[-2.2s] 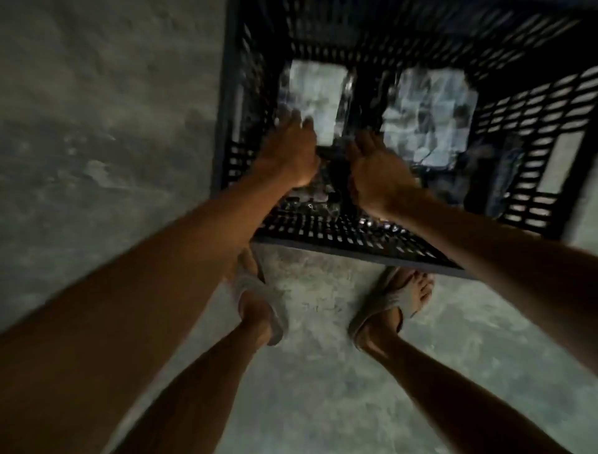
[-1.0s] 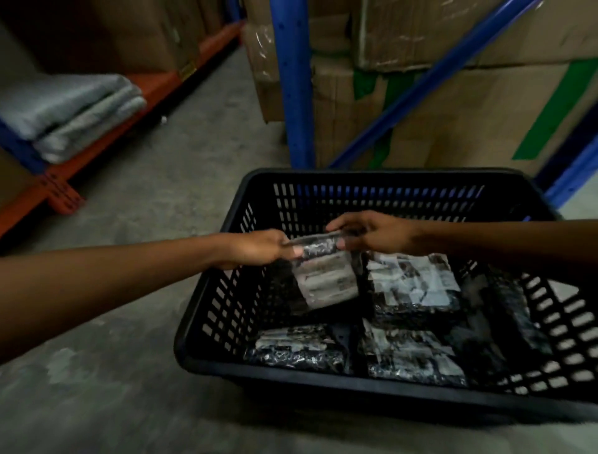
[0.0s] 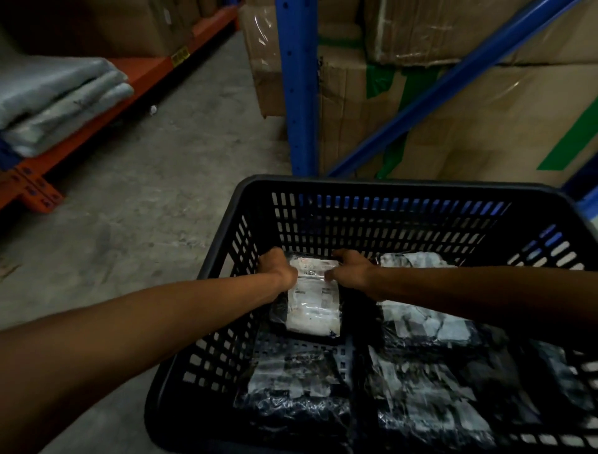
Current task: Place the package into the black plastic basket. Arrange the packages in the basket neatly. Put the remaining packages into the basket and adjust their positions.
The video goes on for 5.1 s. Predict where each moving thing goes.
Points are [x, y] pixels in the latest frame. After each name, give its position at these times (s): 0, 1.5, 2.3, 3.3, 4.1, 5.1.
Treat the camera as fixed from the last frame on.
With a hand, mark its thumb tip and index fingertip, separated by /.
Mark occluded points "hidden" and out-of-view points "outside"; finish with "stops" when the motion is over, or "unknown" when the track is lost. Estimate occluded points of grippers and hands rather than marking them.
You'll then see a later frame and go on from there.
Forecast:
black wrapped package with barcode and QR label: [295, 391] [329, 303] [307, 292] [316, 310] hidden hidden
large black wrapped package with wide white label: [425, 312] [425, 312] [425, 312] [427, 271] [308, 269] [307, 271]
small black wrapped package with white label: hidden hidden hidden [407, 319] [407, 319] [407, 298]
left hand: [288, 268]/[283, 260] [314, 279]/[299, 277] [284, 277]/[284, 272] [403, 285]/[408, 261] [289, 236]/[279, 236] [378, 317]/[380, 280]
right hand: [323, 277]/[330, 258] [337, 266]/[347, 266] [323, 279]/[325, 277] [474, 282]/[453, 261] [316, 250]/[321, 252] [426, 322]/[415, 293]

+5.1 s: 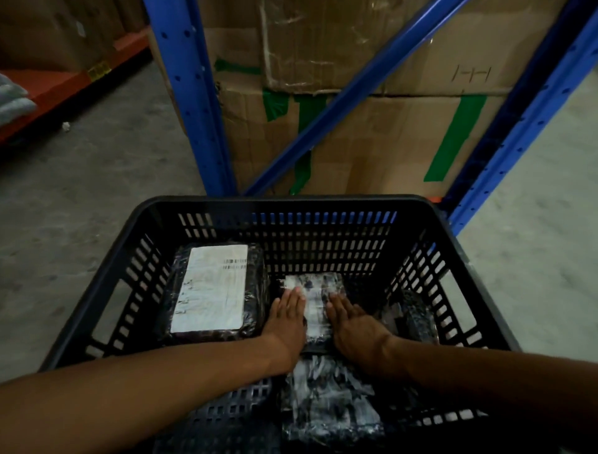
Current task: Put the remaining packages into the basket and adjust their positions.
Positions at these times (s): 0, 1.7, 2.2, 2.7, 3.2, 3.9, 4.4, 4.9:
small black wrapped package with white label: [316, 307] [317, 313] [319, 352] stops
black wrapped package with smudged label: [329, 398] [329, 398] [324, 399] [328, 368] [338, 287] [318, 299] [322, 306] [322, 306]
dark plastic-wrapped package: [411, 323] [411, 323] [411, 323] [411, 323] [411, 323] [411, 323] [400, 358] [388, 356]
left hand: [297, 328]/[299, 291] [296, 311]/[282, 293] [296, 422]/[304, 418] [291, 297]/[284, 344] [313, 271]/[301, 280] [302, 301]/[282, 282] [377, 401]/[368, 385] [398, 422]/[385, 379]
right hand: [339, 327]/[331, 300] [334, 311]/[337, 289] [345, 424]/[358, 406] [370, 400]/[370, 383] [345, 266]/[355, 271] [331, 294]/[341, 288] [428, 356]/[384, 315] [417, 369]/[409, 354]

